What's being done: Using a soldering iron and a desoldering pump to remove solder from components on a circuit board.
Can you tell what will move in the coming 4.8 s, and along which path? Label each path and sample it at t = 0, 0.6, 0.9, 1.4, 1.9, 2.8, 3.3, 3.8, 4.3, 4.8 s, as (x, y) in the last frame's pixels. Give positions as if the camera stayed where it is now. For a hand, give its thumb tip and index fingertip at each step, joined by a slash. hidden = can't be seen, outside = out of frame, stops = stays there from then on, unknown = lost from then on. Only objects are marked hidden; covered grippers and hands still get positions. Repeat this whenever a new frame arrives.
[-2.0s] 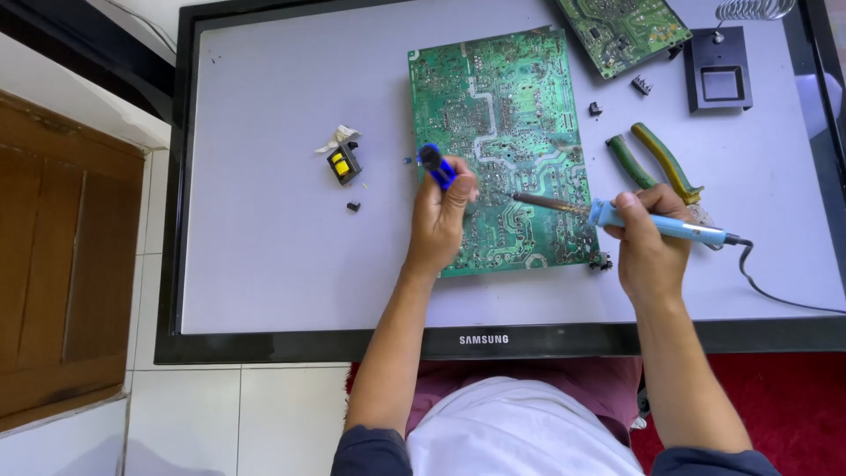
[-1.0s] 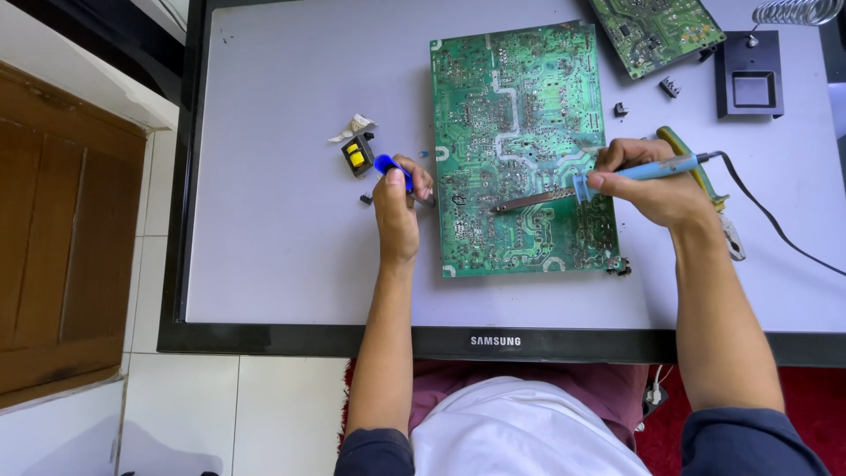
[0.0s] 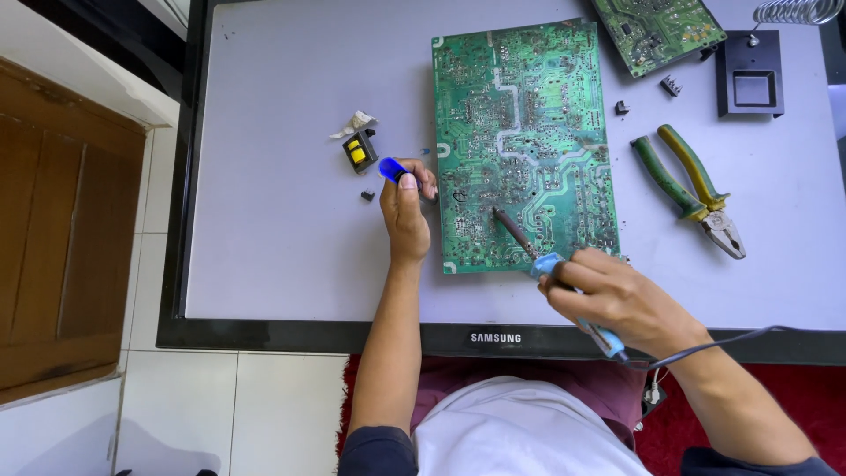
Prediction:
light blue soldering iron: (553, 272) (595, 232) (605, 231) (593, 242) (589, 237) (588, 220) (582, 212) (589, 200) (590, 184) (594, 163)
left hand: (408, 174)/(427, 182) (405, 173)/(424, 182) (403, 171)/(423, 181) (400, 171)/(421, 181) (397, 172)/(420, 180) (396, 170)/(418, 179) stops
right hand: (553, 289)/(558, 301) (593, 217)/(606, 237) (610, 210)/(620, 235) (596, 223)/(608, 247) (591, 221)/(601, 242) (587, 195)/(595, 223) (575, 189)/(588, 218) (581, 189)/(594, 203) (580, 172)/(598, 182) (582, 144)/(597, 162)

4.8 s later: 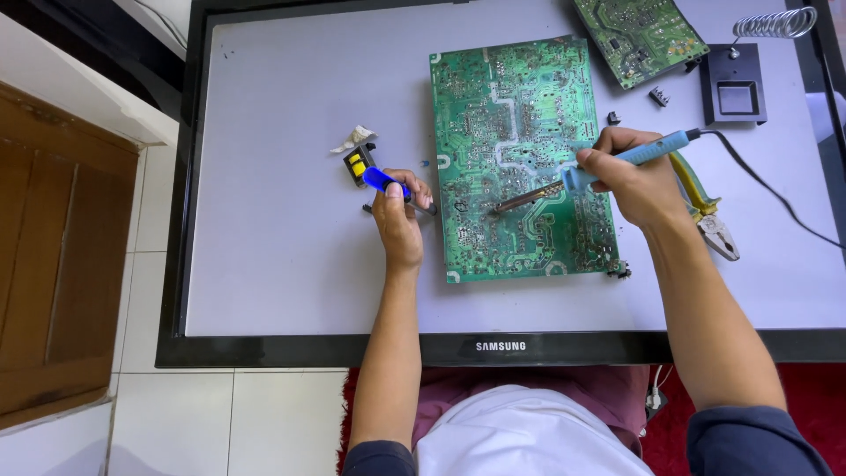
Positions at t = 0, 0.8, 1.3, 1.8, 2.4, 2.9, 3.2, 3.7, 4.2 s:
light blue soldering iron: (590, 172) (568, 167) (574, 163) (573, 167) (576, 162) (565, 157) (572, 165) (583, 187) (604, 204)
blue and silver desoldering pump: (398, 190) (402, 180) (400, 178) (401, 177) (397, 180) (399, 179) (401, 179) (375, 198) (440, 195)
left hand: (393, 183)/(417, 191) (398, 172)/(422, 180) (395, 168)/(418, 177) (395, 169)/(418, 178) (390, 170)/(414, 180) (394, 170)/(418, 181) (395, 171)/(419, 180) (358, 188)/(385, 192) (441, 184)/(458, 199)
right hand: (578, 154)/(592, 171) (554, 169)/(564, 173) (558, 154)/(578, 162) (563, 164)/(573, 161) (563, 150)/(575, 156) (553, 152)/(566, 151) (560, 159)/(575, 160) (568, 174)/(581, 180) (599, 185)/(612, 198)

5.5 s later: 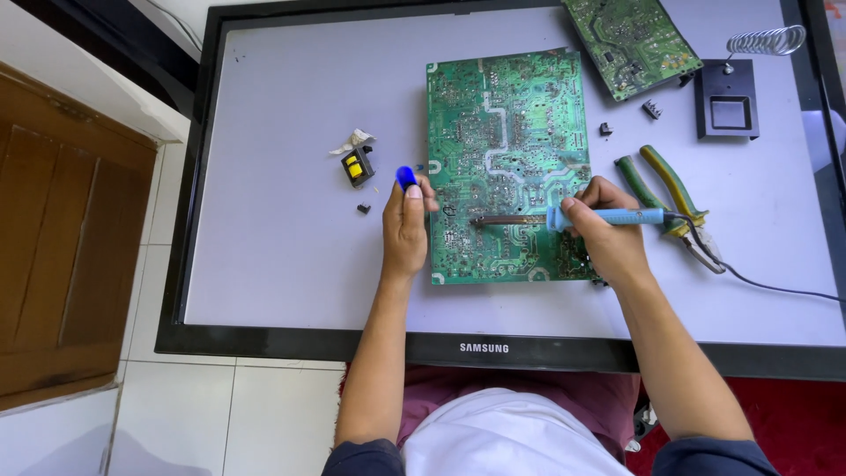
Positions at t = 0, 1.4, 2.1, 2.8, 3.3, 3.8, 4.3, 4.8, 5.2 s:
light blue soldering iron: (570, 218) (592, 220) (573, 208) (571, 189) (561, 174) (534, 169) (569, 189) (573, 183) (571, 172)
blue and silver desoldering pump: (414, 190) (455, 198) (381, 205) (389, 189) (385, 195) (391, 193) (382, 189) (403, 172) (404, 175)
left hand: (413, 188)/(431, 198) (482, 195)/(476, 196) (337, 206)/(391, 205) (386, 181)/(405, 192) (380, 188)/(405, 199) (391, 189)/(409, 197) (373, 181)/(396, 192) (395, 145)/(412, 164) (394, 147)/(411, 169)
right hand: (566, 199)/(579, 216) (584, 203)/(597, 215) (570, 201)/(574, 193) (584, 178)/(610, 167) (563, 164)/(591, 135) (531, 175)/(557, 145) (581, 178)/(605, 170) (591, 165)/(616, 159) (588, 147)/(610, 137)

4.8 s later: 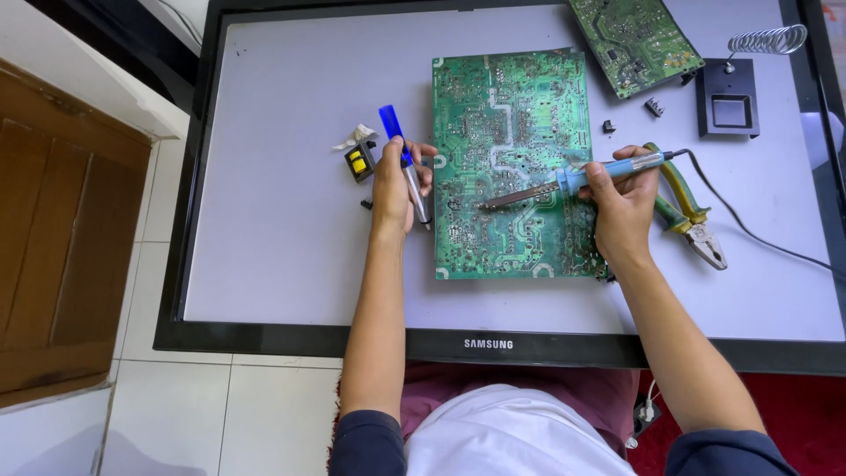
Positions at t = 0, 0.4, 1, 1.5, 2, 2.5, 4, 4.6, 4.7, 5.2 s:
light blue soldering iron: (576, 180) (575, 169) (550, 153) (537, 135) (534, 142) (535, 149) (562, 154) (566, 159) (571, 168) (590, 195)
blue and silver desoldering pump: (407, 167) (408, 170) (409, 173) (409, 173) (408, 174) (409, 175) (409, 175) (408, 174) (395, 167) (424, 188)
left hand: (400, 139)/(416, 159) (399, 142)/(416, 164) (403, 144)/(418, 166) (402, 146)/(417, 166) (403, 148)/(416, 166) (403, 148)/(416, 166) (405, 146)/(418, 167) (404, 146)/(416, 166) (385, 142)/(404, 162) (413, 181)/(441, 190)
right hand: (595, 162)/(620, 156) (592, 144)/(614, 135) (557, 124)/(581, 108) (533, 115)/(561, 92) (534, 128)/(559, 103) (533, 135)/(560, 109) (572, 134)/(599, 118) (579, 139)/(606, 126) (585, 144)/(614, 131) (608, 176)/(636, 172)

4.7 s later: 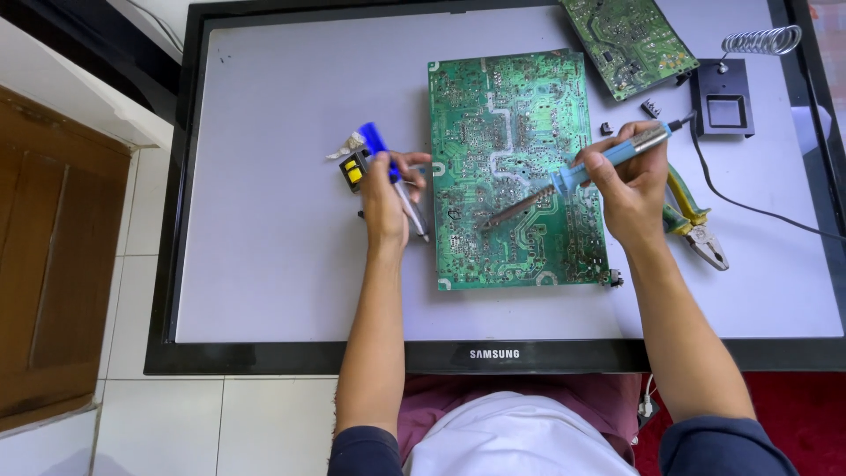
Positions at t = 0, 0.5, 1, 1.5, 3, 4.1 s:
light blue soldering iron: (576, 176) (595, 202) (596, 204) (604, 199) (577, 195) (576, 191)
blue and silver desoldering pump: (395, 178) (430, 202) (444, 200) (483, 209) (404, 180) (397, 180)
left hand: (384, 153)/(404, 173) (418, 195)/(446, 202) (435, 191)/(460, 198) (512, 210)/(503, 205) (398, 170)/(422, 188) (388, 170)/(416, 184)
right hand: (590, 152)/(619, 138) (614, 183)/(642, 178) (611, 184)/(638, 178) (623, 178)/(649, 172) (592, 180)/(613, 169) (596, 177)/(609, 170)

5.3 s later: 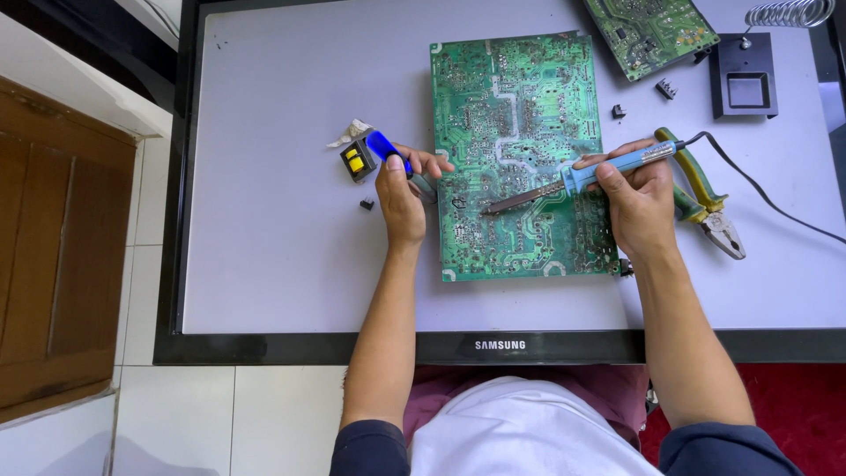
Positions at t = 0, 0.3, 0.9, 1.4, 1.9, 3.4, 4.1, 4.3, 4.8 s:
light blue soldering iron: (582, 178) (582, 179) (581, 176) (582, 177) (580, 178) (579, 178) (581, 179) (574, 178) (532, 186)
left hand: (391, 156)/(420, 174) (377, 146)/(406, 163) stops
right hand: (598, 160)/(616, 153) (596, 164)/(611, 155) (601, 157)/(612, 154) (596, 158)/(611, 152) (593, 162)/(610, 153) (590, 165)/(613, 157) (585, 171)/(612, 158) (574, 171)/(602, 156) (515, 194)/(531, 171)

